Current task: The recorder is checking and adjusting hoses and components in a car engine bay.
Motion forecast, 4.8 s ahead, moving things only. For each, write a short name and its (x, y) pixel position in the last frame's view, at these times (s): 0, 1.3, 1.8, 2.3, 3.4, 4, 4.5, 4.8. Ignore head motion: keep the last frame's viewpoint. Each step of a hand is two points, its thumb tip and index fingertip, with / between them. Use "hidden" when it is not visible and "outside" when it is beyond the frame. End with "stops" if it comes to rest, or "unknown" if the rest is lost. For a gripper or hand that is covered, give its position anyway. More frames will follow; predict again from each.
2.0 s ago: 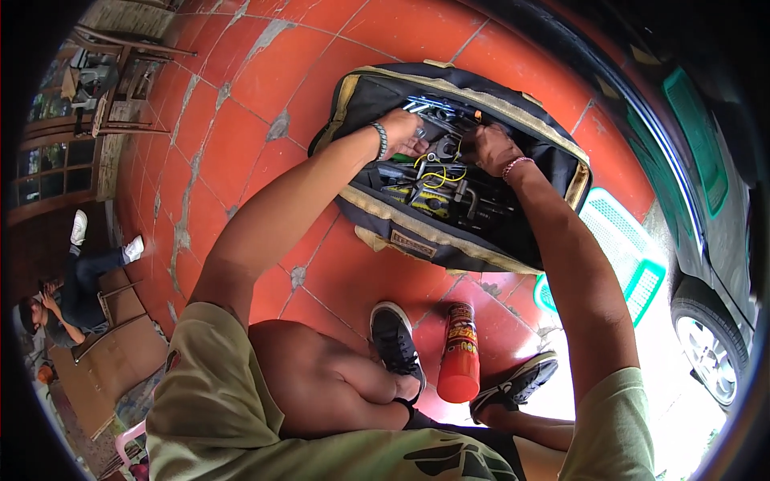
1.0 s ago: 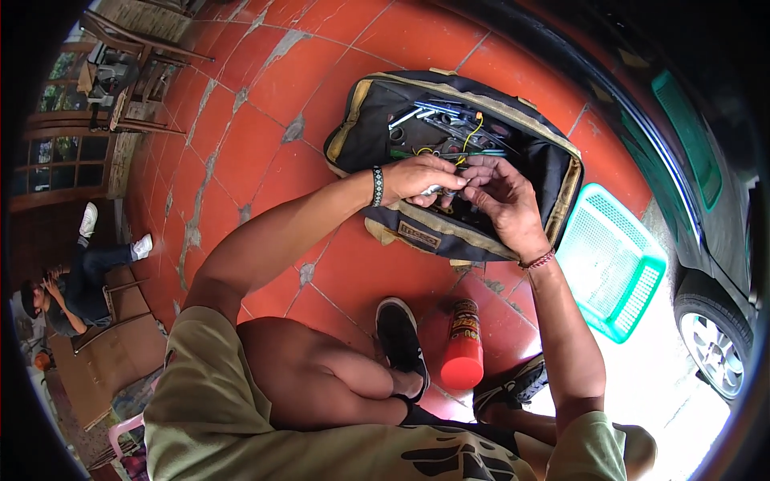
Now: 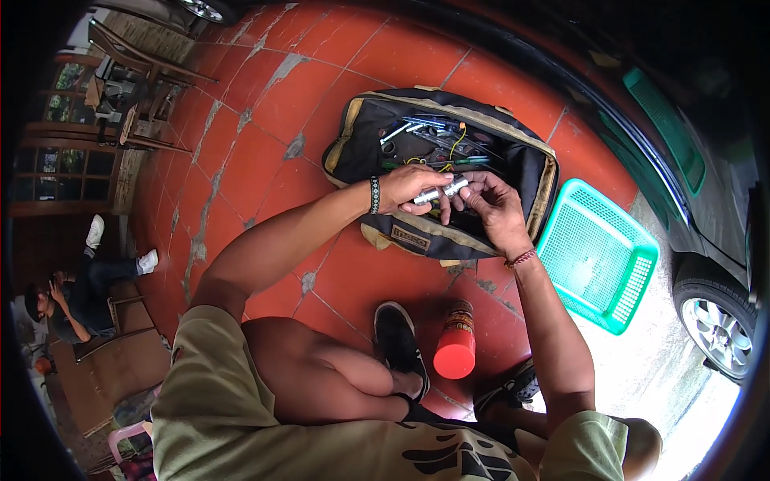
black and tan tool bag: (443, 173) (443, 173) (451, 170) (452, 156) (446, 156) (449, 149) (459, 158) (457, 162)
long chrome socket: (438, 191) (358, 146) hidden hidden (416, 99) (429, 83) hidden hidden
left hand: (450, 175)/(455, 205) (376, 130)/(391, 127) (423, 122)/(417, 121) (426, 105)/(425, 84) (420, 113)/(432, 91) (439, 92)/(450, 79) (483, 108)/(498, 91) (467, 102)/(474, 92)
right hand: (462, 189)/(459, 184) (416, 137)/(410, 130) (484, 140)/(489, 125) (467, 138)/(473, 145) (456, 122)/(459, 118) (494, 138)/(497, 134) (497, 110)/(498, 115) (493, 110)/(494, 113)

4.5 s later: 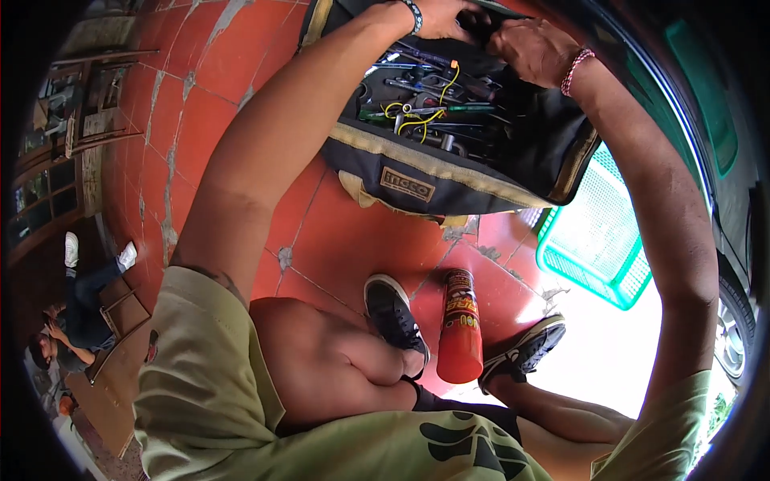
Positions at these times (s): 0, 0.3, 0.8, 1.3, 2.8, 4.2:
black and tan tool bag: (451, 102) (448, 107) (444, 97) (432, 113) (415, 143) (418, 151)
left hand: (482, 38)/(500, 17) (458, 29)/(467, 17) (438, 105)/(462, 83) (419, 162)/(425, 96) (392, 225)/(367, 230) (385, 190)/(398, 182)
right hand: (502, 42)/(501, 47) (498, 42)/(497, 44) (514, 37)/(514, 40) (501, 67)/(479, 50) (457, 142)/(459, 93) (493, 188)/(490, 182)

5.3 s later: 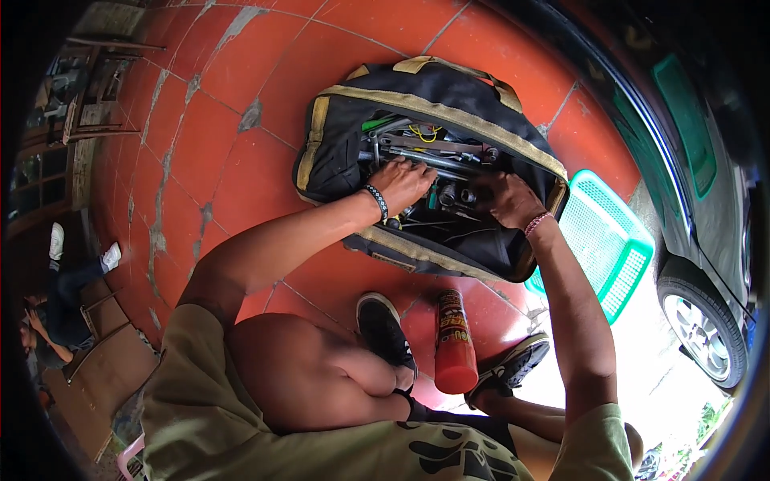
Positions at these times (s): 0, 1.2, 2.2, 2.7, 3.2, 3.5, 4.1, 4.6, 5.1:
black and tan tool bag: (431, 171) (431, 171) (412, 176) (409, 174) (413, 172) (414, 165) (411, 157) (418, 155) (432, 137)
yellow utility knife: (402, 184) (402, 184) (402, 184) (402, 220) (410, 222) stops
left hand: (413, 183)/(425, 173) (388, 219)/(398, 207) (329, 187)/(334, 190) (319, 180)/(335, 153) (329, 150)/(334, 103) (329, 159)/(336, 96) (336, 117)/(339, 91) (356, 94)/(339, 76) (348, 94)/(352, 74)
right hand: (482, 204)/(474, 188) (443, 185)/(450, 186) (434, 178)/(441, 172) (400, 183)/(409, 180) (386, 184)/(377, 159) (383, 141)/(391, 139) (419, 193)/(412, 165) (460, 178)/(458, 160) (533, 103)/(537, 100)

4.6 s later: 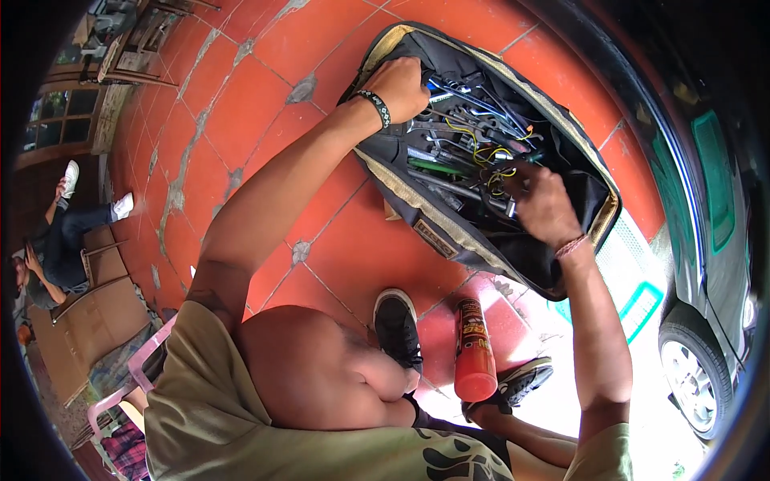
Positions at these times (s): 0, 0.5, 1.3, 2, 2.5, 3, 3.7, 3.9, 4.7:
black and tan tool bag: (481, 159) (493, 146) (501, 151) (471, 196) (472, 195) (474, 189) stops
left hand: (429, 87)/(415, 65) (421, 85)/(428, 67) (422, 67)/(464, 31) (416, 314)/(455, 279) (424, 282)/(445, 271) (456, 268)/(455, 258) (435, 280)/(420, 278) (416, 273)/(412, 270) (436, 258)/(431, 254)
right hand: (513, 191)/(513, 174) (589, 136)/(592, 134) (585, 155)/(591, 145) (495, 220)/(496, 215) (492, 255)/(500, 250) (504, 253)/(510, 253) (470, 245)/(477, 247) (447, 239)/(453, 238) (467, 247)/(474, 253)

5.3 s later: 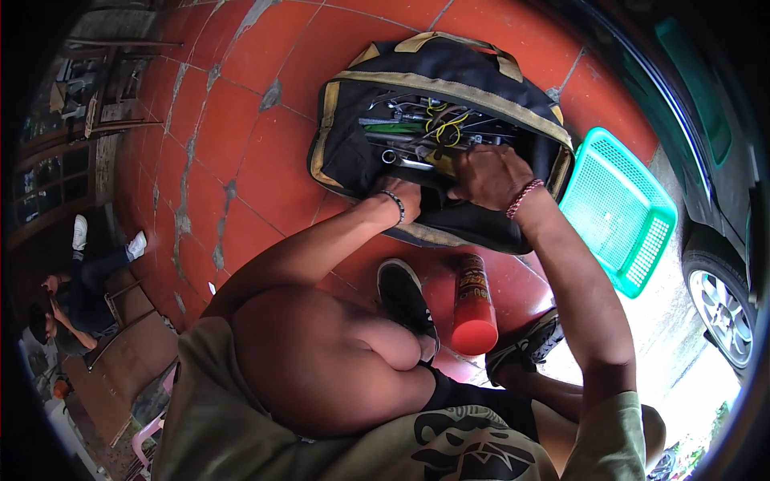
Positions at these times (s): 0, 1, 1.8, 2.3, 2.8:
long chrome socket: hidden hidden hidden (441, 93) (88, 361)
short metal socket: hidden hidden (568, 166) (485, 102) (650, 248)
left hand: (408, 204)/(404, 200) (403, 223)/(422, 193) (440, 192)/(458, 185) (436, 89)/(434, 87) (72, 348)/(82, 307)
right hand: (451, 191)/(466, 173) (459, 198)/(463, 198) (567, 133)/(550, 114) (467, 83)/(470, 107) (627, 282)/(625, 269)

